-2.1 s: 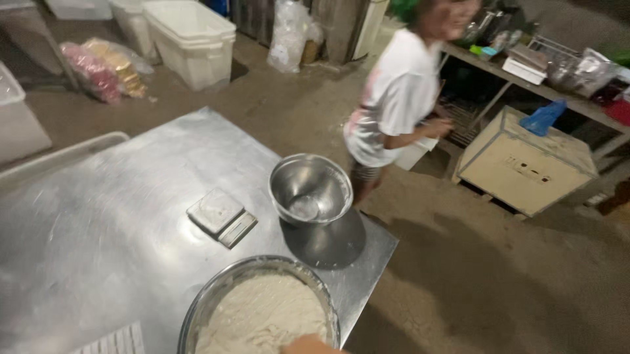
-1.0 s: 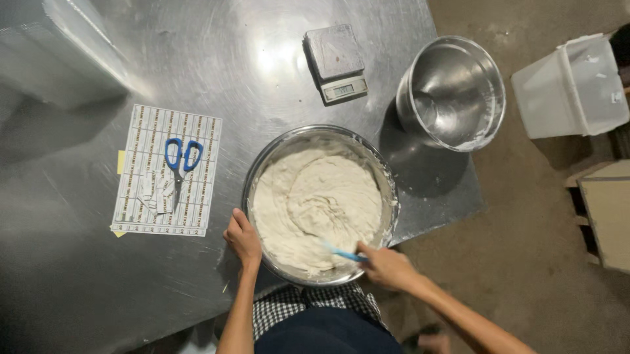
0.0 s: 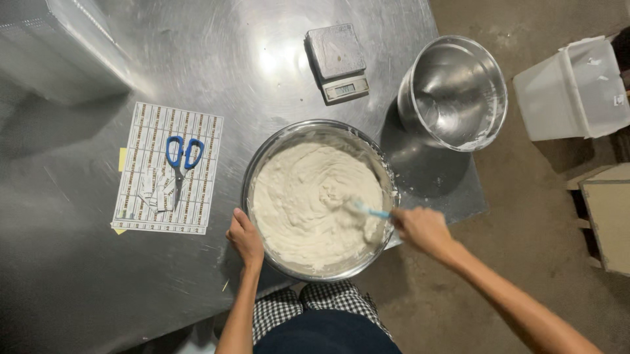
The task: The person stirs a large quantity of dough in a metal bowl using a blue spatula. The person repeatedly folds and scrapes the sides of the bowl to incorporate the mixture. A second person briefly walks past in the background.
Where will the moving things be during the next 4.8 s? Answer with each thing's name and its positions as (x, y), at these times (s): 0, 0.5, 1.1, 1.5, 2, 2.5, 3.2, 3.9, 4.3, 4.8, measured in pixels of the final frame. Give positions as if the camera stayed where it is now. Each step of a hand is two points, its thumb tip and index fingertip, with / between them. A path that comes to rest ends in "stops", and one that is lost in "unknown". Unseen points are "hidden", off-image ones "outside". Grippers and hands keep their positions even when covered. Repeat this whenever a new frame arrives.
blue spatula: (370, 211) (326, 226) (327, 184) (353, 133) (332, 205) (319, 165) (353, 193) (343, 157) (327, 201) (261, 221)
right hand: (392, 222)/(395, 221) (340, 241)/(342, 235) (316, 168)/(322, 188) (397, 100)/(383, 126) (317, 181)/(335, 198) (335, 125)/(335, 150) (344, 152)/(358, 166) (362, 112)/(364, 138) (312, 181)/(325, 199) (259, 218)/(263, 220)

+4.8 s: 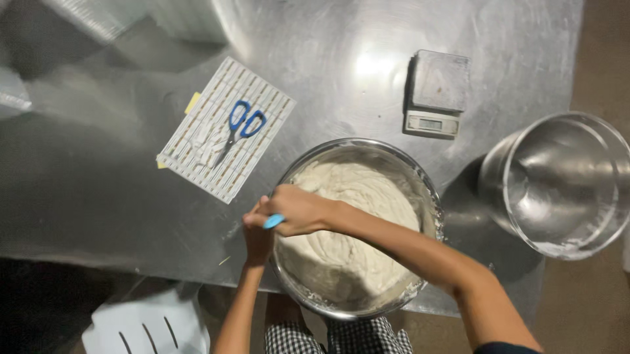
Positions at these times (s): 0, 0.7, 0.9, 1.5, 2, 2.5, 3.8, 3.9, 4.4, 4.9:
blue spatula: (275, 221) (374, 260) (327, 284) (440, 238) (414, 247) (423, 179) (405, 224) (368, 230) (425, 227) (428, 259)
right hand: (273, 218)/(277, 221) (368, 236)/(366, 251) (316, 274)/(328, 292) (440, 207)/(433, 232) (428, 219)/(422, 250) (406, 159)/(409, 184) (401, 202)/(396, 225) (353, 220)/(351, 240) (470, 200)/(461, 234) (434, 248)/(426, 249)

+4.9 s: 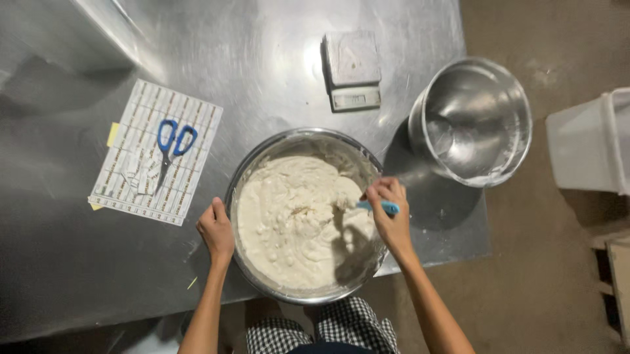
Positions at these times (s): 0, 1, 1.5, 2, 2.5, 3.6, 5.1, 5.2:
blue spatula: (366, 206) (383, 219) (404, 216) (406, 213) (423, 204) (399, 198) (298, 167) (291, 205)
right hand: (367, 192)/(364, 197) (401, 229)/(406, 225) (436, 227)/(437, 218) (434, 222)/(443, 219) (458, 211)/(468, 221) (438, 217)/(438, 202) (313, 171)/(318, 175) (301, 201)/(306, 204)

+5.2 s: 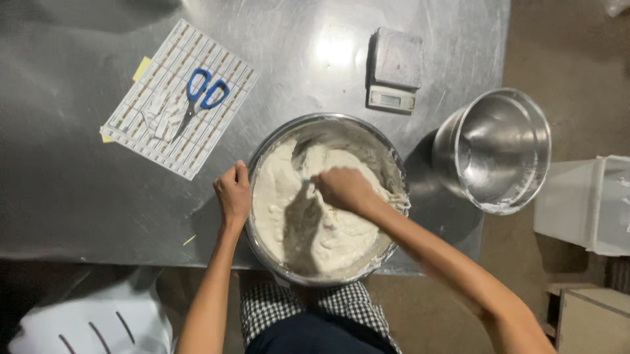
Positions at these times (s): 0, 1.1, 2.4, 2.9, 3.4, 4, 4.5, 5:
blue spatula: (309, 181) (401, 208) (314, 269) (373, 186) (347, 274) (366, 207) (334, 289) (312, 181)
right hand: (321, 179)/(323, 183) (412, 212)/(424, 211) (311, 257)/(305, 271) (389, 205)/(395, 209) (339, 265)/(338, 273) (375, 221)/(381, 236) (329, 281)/(333, 300) (316, 181)/(320, 187)

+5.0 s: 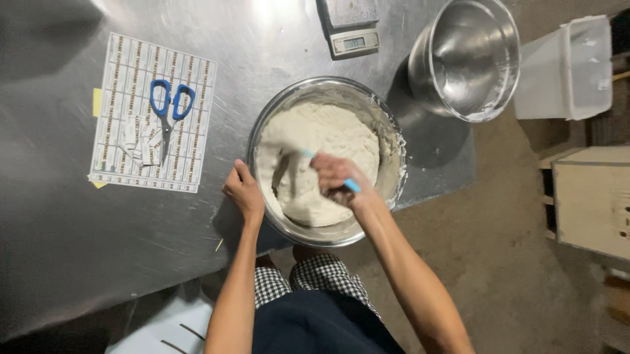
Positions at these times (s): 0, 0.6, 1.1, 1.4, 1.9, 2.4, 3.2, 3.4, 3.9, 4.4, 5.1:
blue spatula: (317, 160) (371, 207) (267, 146) (327, 91) (384, 189) (355, 164) (305, 107) (344, 141) (400, 182) (293, 160) (300, 136)
left hand: (239, 160)/(246, 177) (236, 161)/(243, 178) (234, 160)/(243, 180) (238, 162)/(244, 180) (236, 163)/(243, 180) (237, 162)/(243, 179) (234, 167)/(240, 183) stops
right hand: (320, 159)/(327, 164) (388, 224)/(383, 208) (280, 149)/(277, 139) (343, 93)/(341, 83) (384, 189)/(384, 186) (386, 157)/(366, 148) (319, 99)/(305, 100) (355, 137)/(360, 131) (431, 175)/(406, 166) (308, 167)/(309, 162) (316, 126)/(309, 131)

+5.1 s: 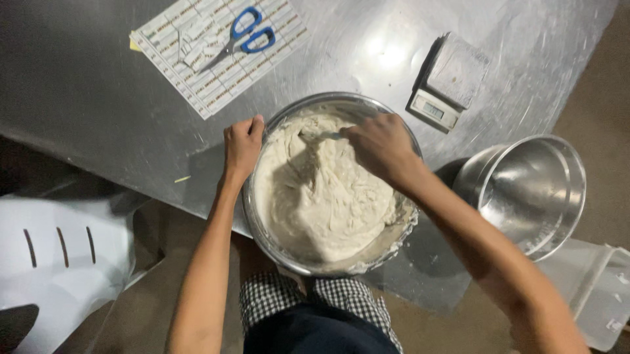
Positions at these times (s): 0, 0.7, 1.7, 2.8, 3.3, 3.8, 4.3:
blue spatula: (337, 136) (325, 136) (300, 169) (357, 213) (345, 127) (410, 162) (411, 181)
right hand: (357, 137)/(347, 138) (353, 145)/(331, 132) (309, 175)/(298, 174) (374, 210)/(357, 202) (371, 128)/(369, 117) (450, 179)/(446, 163) (435, 196)/(430, 178)

